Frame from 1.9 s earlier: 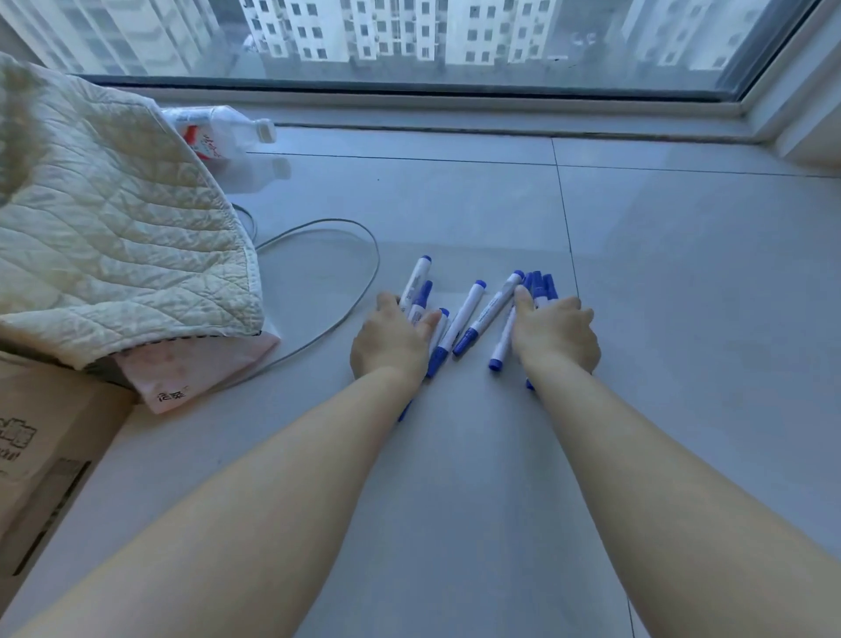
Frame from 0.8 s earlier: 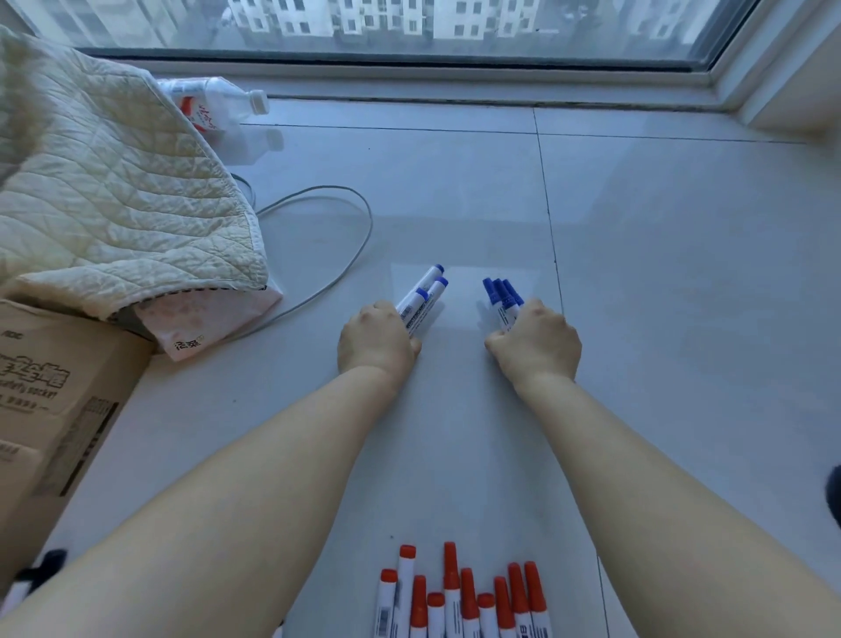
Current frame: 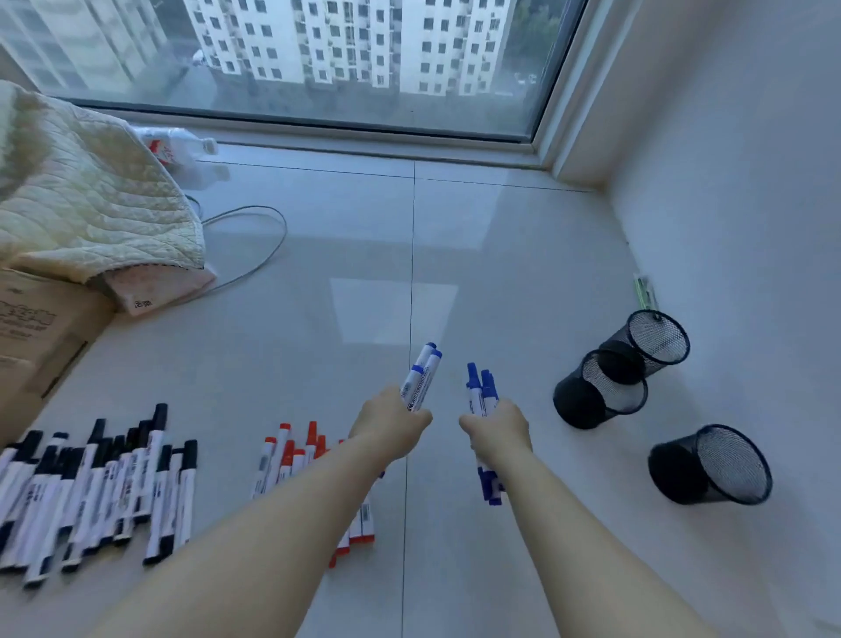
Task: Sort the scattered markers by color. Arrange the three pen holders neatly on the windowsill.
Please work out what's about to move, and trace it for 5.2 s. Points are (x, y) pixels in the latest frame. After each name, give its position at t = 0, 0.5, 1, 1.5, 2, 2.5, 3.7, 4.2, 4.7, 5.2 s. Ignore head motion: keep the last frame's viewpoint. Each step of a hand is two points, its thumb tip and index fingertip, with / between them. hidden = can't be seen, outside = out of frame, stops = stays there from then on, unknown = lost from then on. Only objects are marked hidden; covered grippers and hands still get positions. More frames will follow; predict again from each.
black mesh pen holder: (599, 389) (599, 389) (599, 389) (599, 389) (599, 389) (599, 389) (433, 348) (310, 317) stops
black mesh pen holder: (710, 466) (710, 466) (710, 466) (710, 466) (710, 466) (726, 459) (495, 352) (387, 325) (383, 318) (380, 317)
bunch of blue markers: (417, 383) (442, 462) (435, 480) (443, 489) (435, 502) stops
bunch of blue markers: (485, 421) (492, 488) (484, 495) (487, 500) (506, 520) stops
left hand: (419, 411)/(405, 406) (451, 486)/(435, 489) (451, 497)/(412, 455) (456, 489)/(419, 454) (468, 485)/(444, 424) (594, 426)/(573, 370) (450, 358)/(430, 302) (322, 325)/(307, 276) (327, 309)/(324, 280) (458, 390)/(444, 363)
right hand: (469, 421)/(477, 418) (475, 493)/(492, 486) (480, 482)/(510, 445) (487, 479)/(510, 446) (557, 494)/(566, 468) (703, 466)/(711, 432) (489, 362)/(513, 311) (374, 336)/(394, 282) (367, 338)/(404, 283) (568, 340)/(583, 307)

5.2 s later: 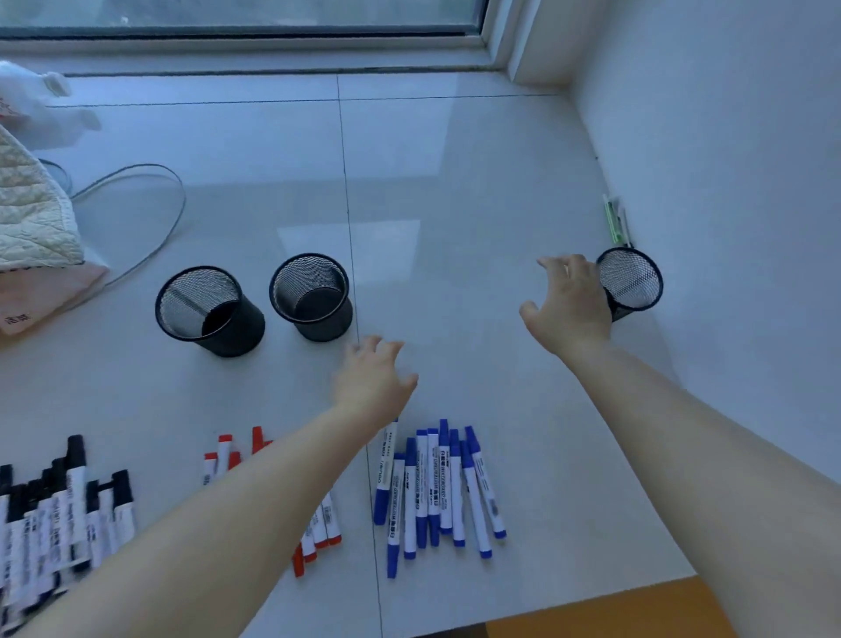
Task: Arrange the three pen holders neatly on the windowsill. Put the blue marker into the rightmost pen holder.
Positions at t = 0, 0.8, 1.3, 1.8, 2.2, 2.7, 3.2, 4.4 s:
black mesh pen holder: (627, 283) (556, 307) (440, 305) (447, 306) stops
bunch of blue markers: (396, 497) (396, 497) (396, 497) (396, 497) (397, 476) (389, 459) (374, 436) (403, 223)
bunch of blue markers: (474, 491) (474, 491) (474, 491) (474, 491) (471, 478) (486, 469) (494, 452) (469, 266)
left hand: (413, 368)/(397, 335) (431, 390)/(394, 331) (382, 391)/(362, 355) (397, 437)/(368, 415) (408, 481)/(373, 443) (403, 473)/(374, 456) (383, 460)/(369, 463) (436, 222)/(431, 228)
right hand: (530, 297)/(546, 255) (544, 311)/(563, 267) (423, 322)/(434, 263) (470, 402)/(488, 376) (456, 481)/(487, 458) (479, 482)/(498, 466) (487, 468)/(498, 477) (447, 256)/(447, 259)

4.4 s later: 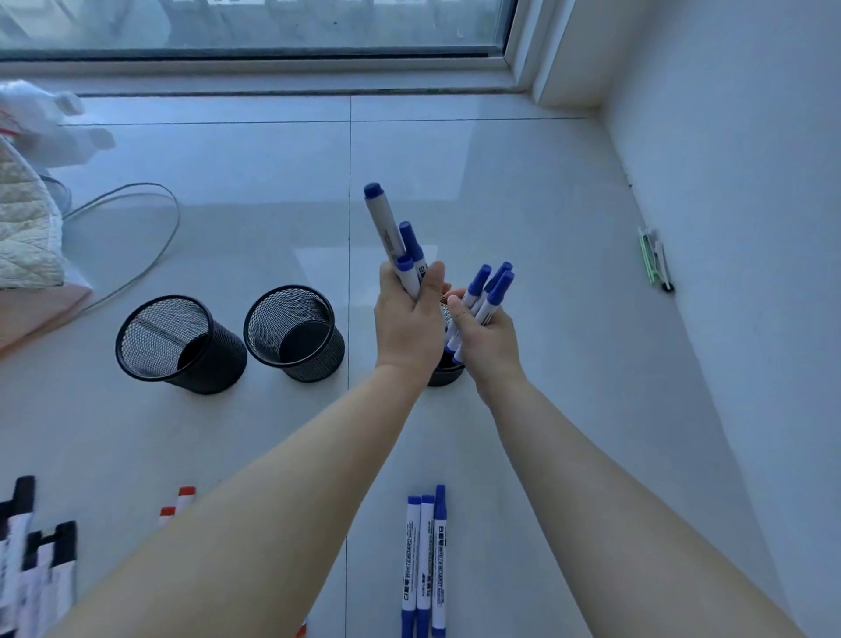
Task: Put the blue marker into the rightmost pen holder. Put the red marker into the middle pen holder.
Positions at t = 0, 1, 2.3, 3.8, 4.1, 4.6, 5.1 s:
bunch of blue markers: (401, 255) (417, 331) (440, 321) stops
bunch of blue markers: (476, 306) (470, 335) (479, 328) stops
pair of blue markers: (418, 563) (418, 563) (390, 506) (419, 353) (443, 354) stops
blue marker: (440, 559) (440, 559) (469, 543) (488, 359) (493, 362) stops
left hand: (435, 257)/(427, 264) (433, 310)/(422, 311) (392, 525)/(377, 524) (451, 340)/(440, 337) (472, 339)/(467, 334) (339, 474)/(335, 452) (162, 555)/(144, 529)
right hand: (449, 295)/(448, 298) (454, 306)/(461, 310) (469, 501)/(474, 511) (485, 353)/(485, 347) (485, 362)/(489, 342) (425, 464)/(421, 433) (284, 554)/(293, 530)

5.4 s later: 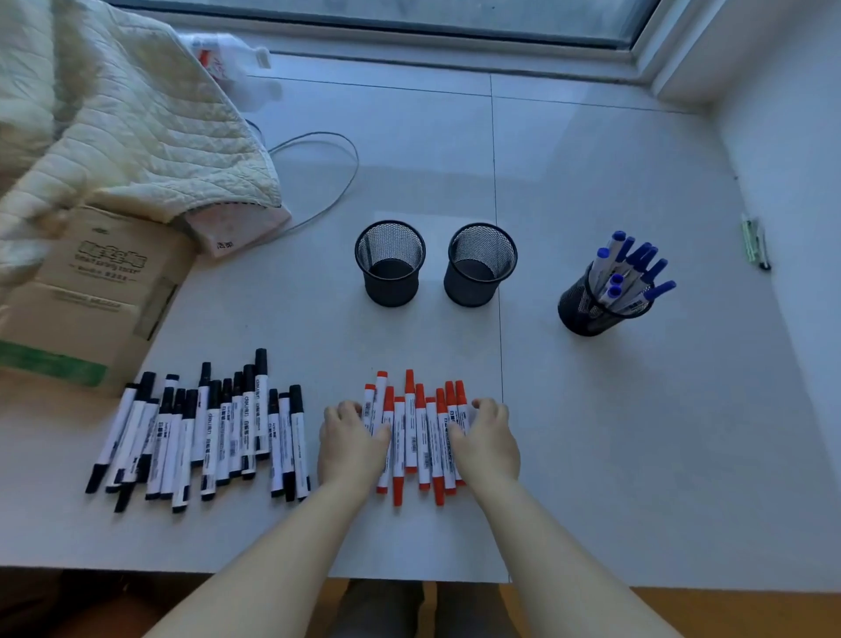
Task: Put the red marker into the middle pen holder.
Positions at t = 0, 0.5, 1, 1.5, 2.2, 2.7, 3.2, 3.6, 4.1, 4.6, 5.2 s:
bunch of red markers: (372, 410) (362, 402) (371, 401) (409, 294) (465, 201) (467, 262) (475, 291) (480, 285) stops
bunch of red markers: (459, 414) (468, 408) (476, 421) (530, 270) (525, 267) (518, 296) (516, 298) (502, 281) stops
bunch of red markers: (398, 438) (398, 438) (398, 438) (398, 438) (398, 438) (398, 438) (398, 438) (398, 438) (399, 432) (396, 409) (404, 393)
bunch of red markers: (434, 443) (434, 443) (434, 443) (434, 443) (434, 443) (434, 443) (434, 443) (434, 443) (435, 437) (446, 416) (502, 402)
left hand: (382, 416)/(353, 403) (361, 415)/(348, 409) (377, 408)/(368, 411) (423, 299)/(411, 326) (490, 177)/(501, 200) (489, 237)/(495, 247) (489, 261)/(486, 253) (424, 363)/(417, 343) (410, 422)/(376, 401) (404, 420)/(377, 407) (408, 413)/(404, 414)
right hand: (456, 417)/(475, 402) (461, 415)/(479, 407) (466, 406)/(467, 407) (518, 246)/(506, 269) (520, 250)/(518, 267) (515, 276)/(510, 278) (520, 273)/(521, 275) (495, 344)/(501, 328) (429, 419)/(448, 406) (447, 423)/(456, 412) (485, 387)/(492, 395)

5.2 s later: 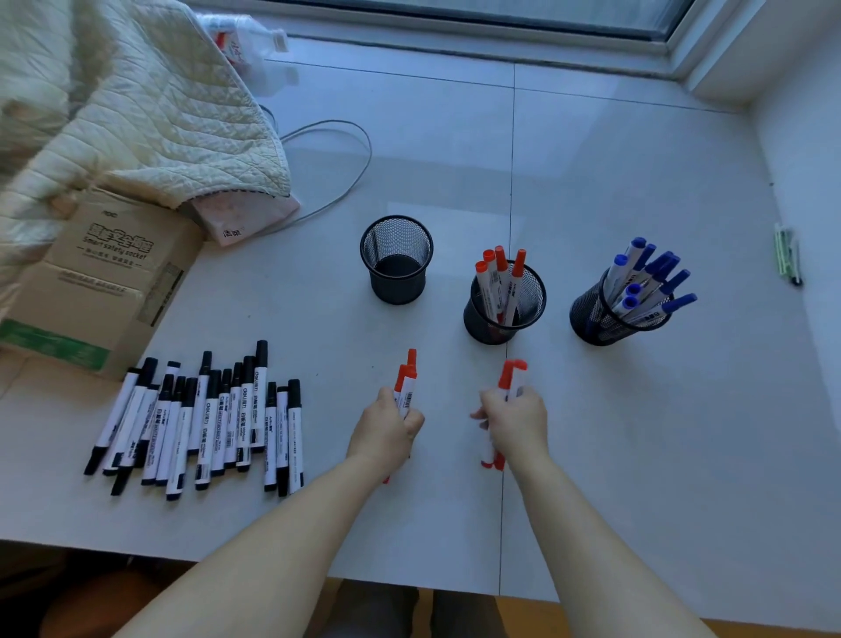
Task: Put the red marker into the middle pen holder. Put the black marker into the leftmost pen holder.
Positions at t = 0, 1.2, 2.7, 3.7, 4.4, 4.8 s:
bunch of red markers: (402, 395) (457, 218) (499, 287) stops
bunch of red markers: (503, 410) (530, 294) stops
bunch of black markers: (222, 420) (222, 420) (222, 420) (222, 420) (222, 420) (220, 402)
left hand: (406, 415)/(401, 416) (476, 212)/(475, 233) (489, 262)/(495, 255) (466, 315)/(462, 288) (233, 425)/(245, 412) (226, 417)/(219, 397)
right hand: (487, 393)/(493, 402) (532, 275)/(533, 283) (535, 281)/(538, 268) (531, 315)/(545, 291) (313, 432)/(322, 413) (269, 417)/(311, 399)

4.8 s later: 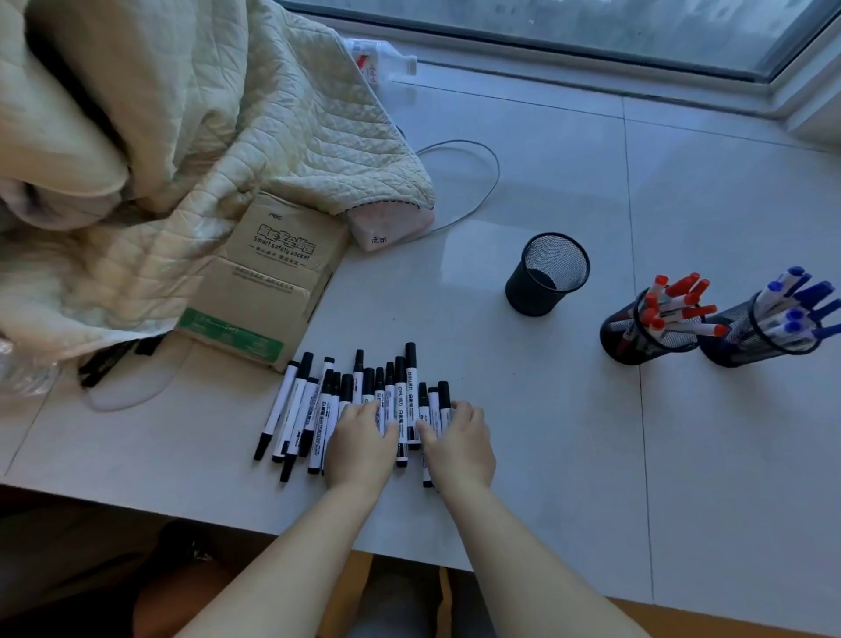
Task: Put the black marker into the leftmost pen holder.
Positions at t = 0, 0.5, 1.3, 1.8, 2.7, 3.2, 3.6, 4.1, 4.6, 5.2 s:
bunch of black markers: (377, 399) (393, 392) (405, 391) (420, 337) (523, 223) (513, 265) (512, 294) (530, 294) stops
bunch of black markers: (435, 421) (452, 412) (496, 416) (561, 319) (573, 274) (561, 302) stops
pair of black markers: (406, 401) (406, 401) (406, 401) (406, 401) (406, 401) (406, 401) (406, 401) (406, 401) (406, 401) (419, 370)
bunch of black markers: (340, 404) (340, 404) (340, 404) (340, 404) (340, 404) (340, 404) (340, 404) (340, 404) (340, 404) (364, 390)
left hand: (387, 413)/(372, 394) (423, 402)/(380, 368) (427, 389)/(390, 393) (431, 332)/(437, 360) (532, 194)/(540, 217) (520, 237)/(536, 262) (531, 279)/(529, 282) (513, 303)/(502, 280) (381, 401)/(371, 379) (379, 414)/(350, 378)
right hand: (423, 416)/(454, 401) (446, 417)/(469, 400) (484, 411)/(493, 411) (539, 309)/(554, 316) (554, 257)/(555, 270) (550, 281)/(558, 282) (550, 279)/(562, 279) (566, 292)/(573, 279) (455, 381)/(445, 372) (419, 387)/(436, 378)

